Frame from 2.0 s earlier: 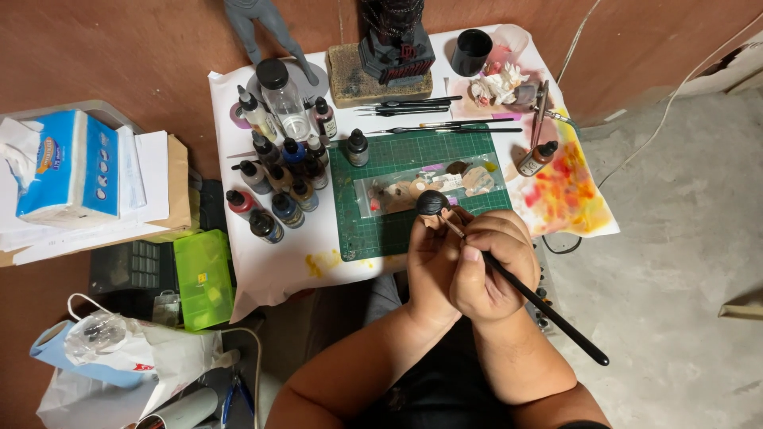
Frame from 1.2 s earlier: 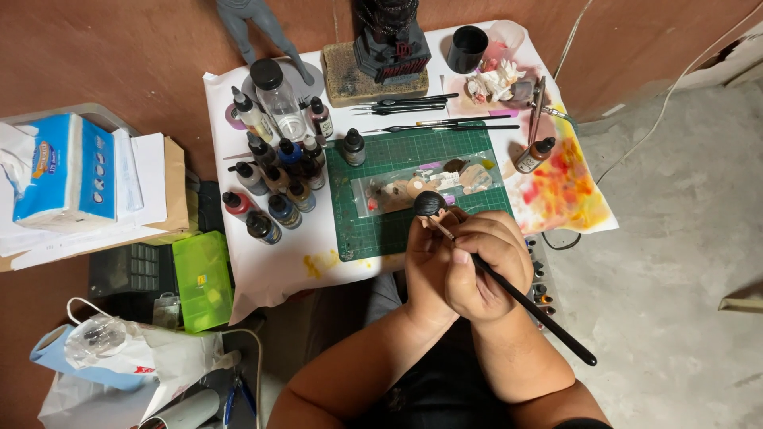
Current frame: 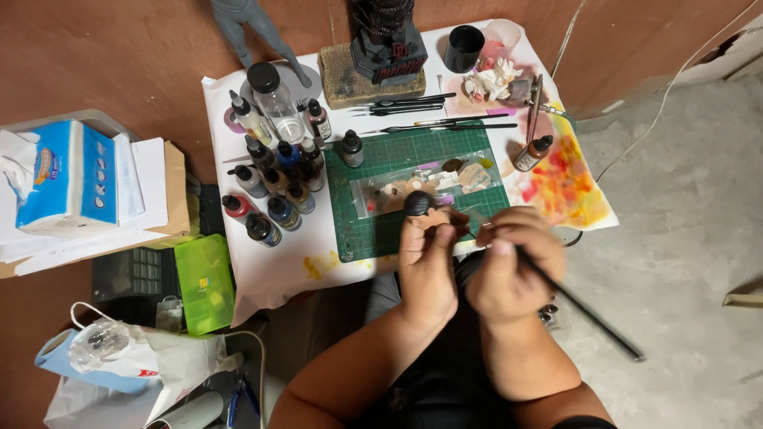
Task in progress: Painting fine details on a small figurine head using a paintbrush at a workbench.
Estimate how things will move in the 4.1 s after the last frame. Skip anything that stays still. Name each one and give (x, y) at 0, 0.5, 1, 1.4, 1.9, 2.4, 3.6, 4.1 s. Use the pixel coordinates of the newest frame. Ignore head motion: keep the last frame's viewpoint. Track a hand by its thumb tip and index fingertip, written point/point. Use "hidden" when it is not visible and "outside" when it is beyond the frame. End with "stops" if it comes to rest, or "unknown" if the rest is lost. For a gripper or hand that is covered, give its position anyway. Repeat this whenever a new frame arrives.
small dark-haired figurine head: (422, 211) (386, 225) (386, 223) (400, 217) (433, 207) stops
long black paintbrush: (558, 287) (505, 166) (490, 168) (561, 244) (542, 299) (528, 300) (511, 301) (519, 301)
left hand: (449, 222)/(447, 222) (406, 241)/(403, 243) (405, 239)/(402, 241) (423, 231)/(415, 230) (452, 217)/(444, 219) (461, 224)/(446, 223) stops
right hand: (498, 236)/(497, 238) (476, 168)/(471, 163) (469, 171)/(462, 165) (498, 226)/(505, 220) (485, 262)/(482, 256) (469, 254)/(466, 250) (457, 253)/(452, 247) (465, 251)/(461, 244)

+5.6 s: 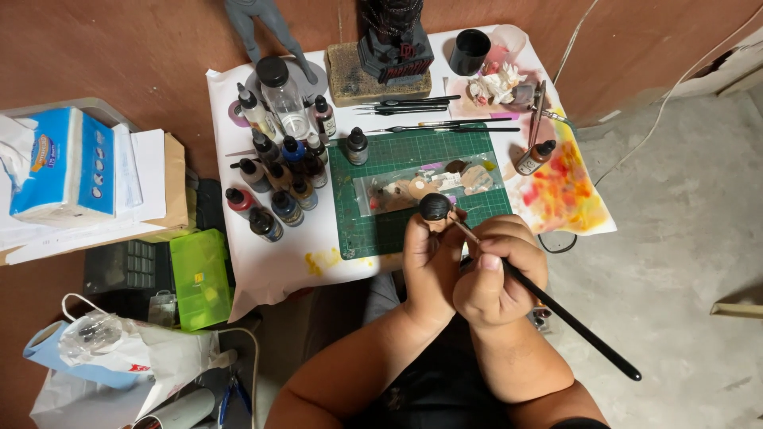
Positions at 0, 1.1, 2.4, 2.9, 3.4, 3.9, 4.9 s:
small dark-haired figurine head: (435, 211) (436, 211) (447, 212) (441, 228) stops
long black paintbrush: (544, 296) (542, 288) (642, 287) (577, 277) (563, 276) (562, 281) (557, 278)
left hand: (465, 226)/(452, 224) (458, 222)/(458, 217) (444, 236)/(450, 230) (434, 250)/(429, 250) stops
right hand: (491, 252)/(483, 248) (486, 241)/(480, 240) (579, 264)/(568, 249) (510, 251)/(502, 247) (499, 250)/(488, 248) (497, 256)/(486, 254) (494, 254)/(483, 253)

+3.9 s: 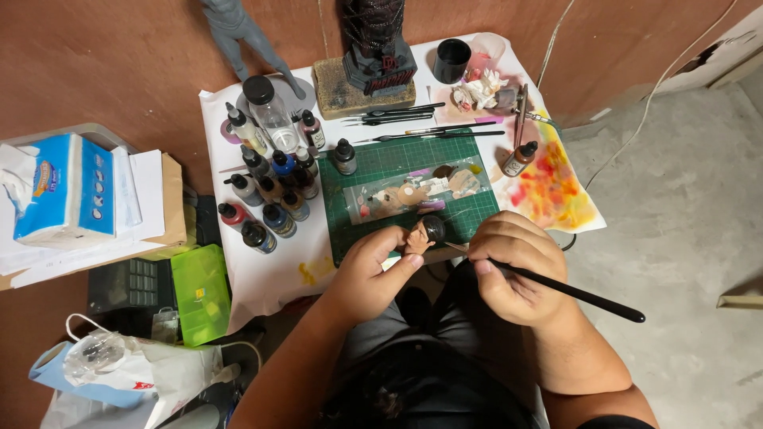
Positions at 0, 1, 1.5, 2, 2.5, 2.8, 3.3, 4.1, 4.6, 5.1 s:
small dark-haired figurine head: (426, 234) (424, 234) (423, 234) (422, 233) (415, 223) (414, 224) (414, 224) (364, 136) (340, 37) (345, 37)
long black paintbrush: (540, 280) (535, 277) (539, 274) (537, 273) (535, 261) (523, 259) (522, 257) (744, 393) hidden hidden
left hand: (419, 257)/(415, 257) (417, 257)/(412, 258) (415, 256)/(411, 257) (415, 255)/(410, 256) (410, 243)/(414, 251) (408, 244)/(412, 251) (408, 245)/(413, 252) (379, 159)/(387, 178) (362, 76)/(354, 83) (367, 71)/(352, 84)
right hand: (477, 259)/(467, 258) (474, 257)/(464, 256) (478, 251)/(468, 247) (475, 255)/(466, 254) (473, 240)/(466, 237) (466, 242)/(459, 240) (465, 239)/(459, 237) outside unknown

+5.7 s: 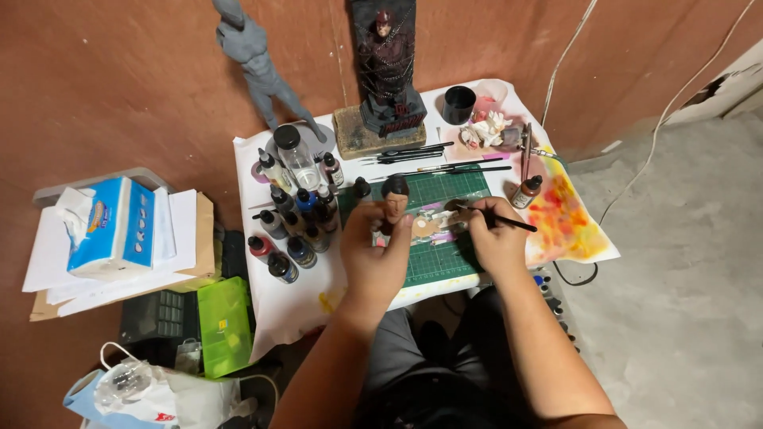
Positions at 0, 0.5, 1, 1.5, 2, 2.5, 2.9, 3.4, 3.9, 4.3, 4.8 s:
small dark-haired figurine head: (396, 197) (415, 214) (453, 257) (464, 270) (463, 270) (462, 268) (460, 266) stops
long black paintbrush: (496, 218) (513, 221) (642, 322) (619, 358) (619, 360) (599, 351) (600, 356) (602, 345) (611, 345) (599, 335) (597, 329)
left hand: (408, 215)/(392, 222) (424, 227)/(413, 236) (439, 263)/(436, 252) (440, 274)/(445, 263) (439, 273)/(444, 262) (439, 272)/(442, 258) (439, 270)/(442, 259) (445, 271)/(441, 249) stops
right hand: (477, 212)/(475, 206) (493, 216)/(488, 210) (563, 303)/(554, 293) (542, 320)/(530, 307) (540, 319)/(527, 307) (530, 316)/(517, 301) (530, 318)/(517, 305) (531, 309)/(515, 299) (532, 306)/(516, 297) (532, 303)/(515, 293) (530, 296)/(515, 289)

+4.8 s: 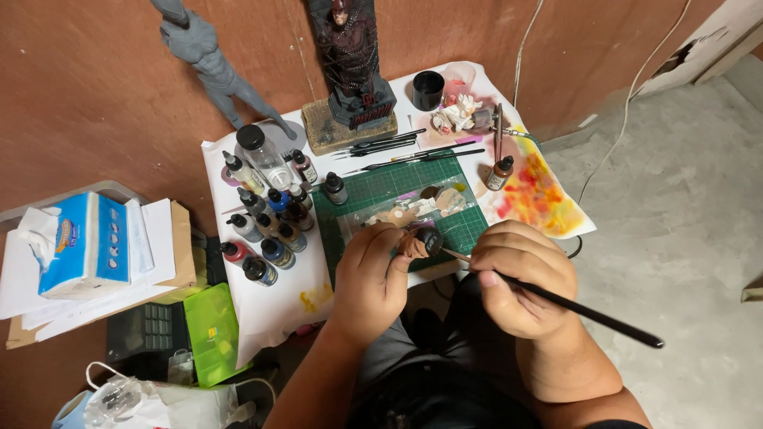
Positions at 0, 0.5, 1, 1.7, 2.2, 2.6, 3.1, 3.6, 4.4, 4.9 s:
small dark-haired figurine head: (422, 243) (401, 226) (400, 226) (416, 211) (412, 209) (412, 207) (407, 204) (405, 203) (394, 190) (395, 191)
long black paintbrush: (550, 296) (464, 190) (523, 198) (592, 309) (554, 282) (549, 278) (537, 264) (541, 262) (558, 261) (545, 260)
left hand: (407, 250)/(403, 232) (395, 241)/(386, 235) (387, 237)/(383, 230) (396, 206)/(407, 198) (398, 204)/(408, 191) (395, 200)/(405, 189) (393, 200)/(402, 187) (392, 200)/(402, 188) (393, 215)/(403, 217) (395, 215)/(408, 211)
right hand: (486, 271)/(473, 265) (444, 199)/(441, 193) (479, 198)/(473, 200) (501, 264)/(491, 252) (479, 245)/(467, 242) (475, 244)/(465, 241) (470, 232)/(459, 230) (471, 230)/(462, 229) (483, 228)/(470, 219) (470, 227)/(457, 220)

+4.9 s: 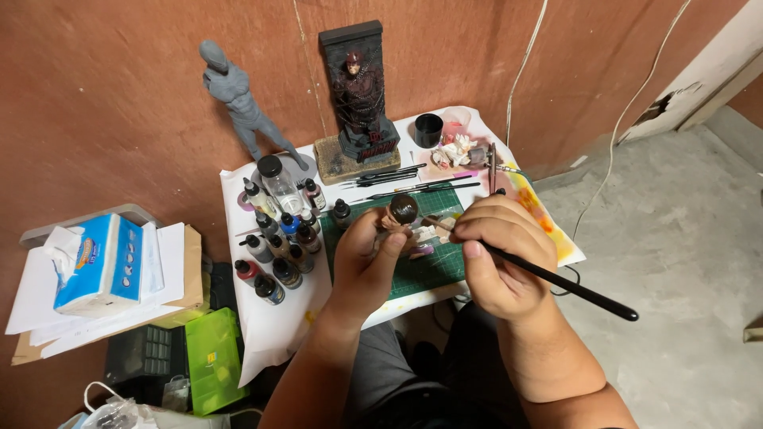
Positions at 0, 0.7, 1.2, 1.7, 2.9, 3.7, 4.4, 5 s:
small dark-haired figurine head: (401, 212) (403, 211) (404, 212) (404, 213) (396, 205) (397, 206) (396, 206) (388, 200)
long black paintbrush: (529, 267) (515, 261) (512, 263) (518, 265) (507, 246) (500, 250) (496, 247) (480, 234)
right hand: (466, 239)/(454, 234) (457, 236)/(447, 232) (454, 237)/(444, 234) (453, 239)/(445, 237) (452, 220)/(446, 220) (444, 222)/(438, 224) (438, 223)/(432, 224) (439, 213)/(438, 212)

